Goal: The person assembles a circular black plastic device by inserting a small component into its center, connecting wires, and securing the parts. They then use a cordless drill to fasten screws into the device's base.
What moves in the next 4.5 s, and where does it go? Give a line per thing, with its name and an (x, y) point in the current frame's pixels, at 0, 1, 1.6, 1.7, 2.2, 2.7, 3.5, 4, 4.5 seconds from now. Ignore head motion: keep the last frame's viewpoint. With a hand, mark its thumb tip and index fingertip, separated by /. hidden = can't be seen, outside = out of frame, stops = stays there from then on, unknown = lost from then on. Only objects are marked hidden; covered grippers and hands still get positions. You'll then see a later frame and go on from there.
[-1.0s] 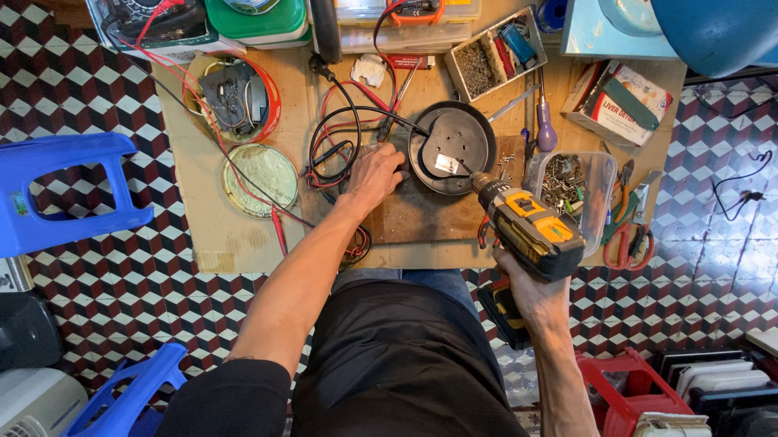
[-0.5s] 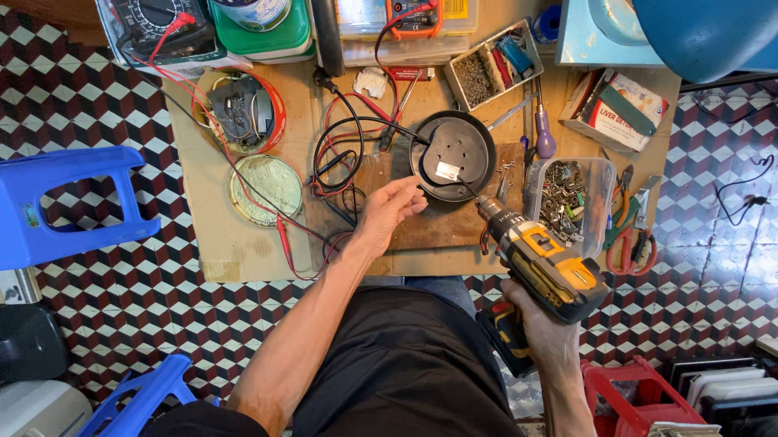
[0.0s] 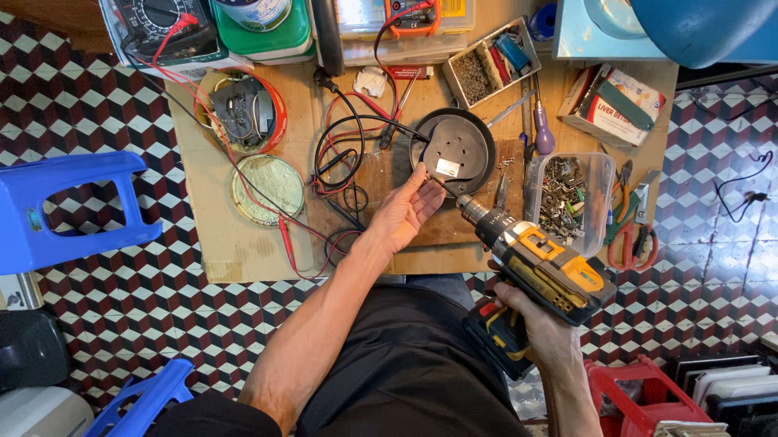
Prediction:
yellow and black cordless drill: (542, 267) (533, 254) (543, 233) (542, 233) (529, 228) (522, 219) (523, 217) stops
left hand: (418, 170)/(428, 176) (454, 177)/(472, 186) (440, 176)/(423, 167) stops
right hand: (502, 290)/(501, 276) (502, 275)/(507, 268) (509, 258)/(511, 251) (508, 258)/(510, 255) (500, 254)/(503, 248) (494, 243)/(494, 240) (496, 239)/(496, 233) (494, 238)/(497, 230) (495, 238)/(499, 228)

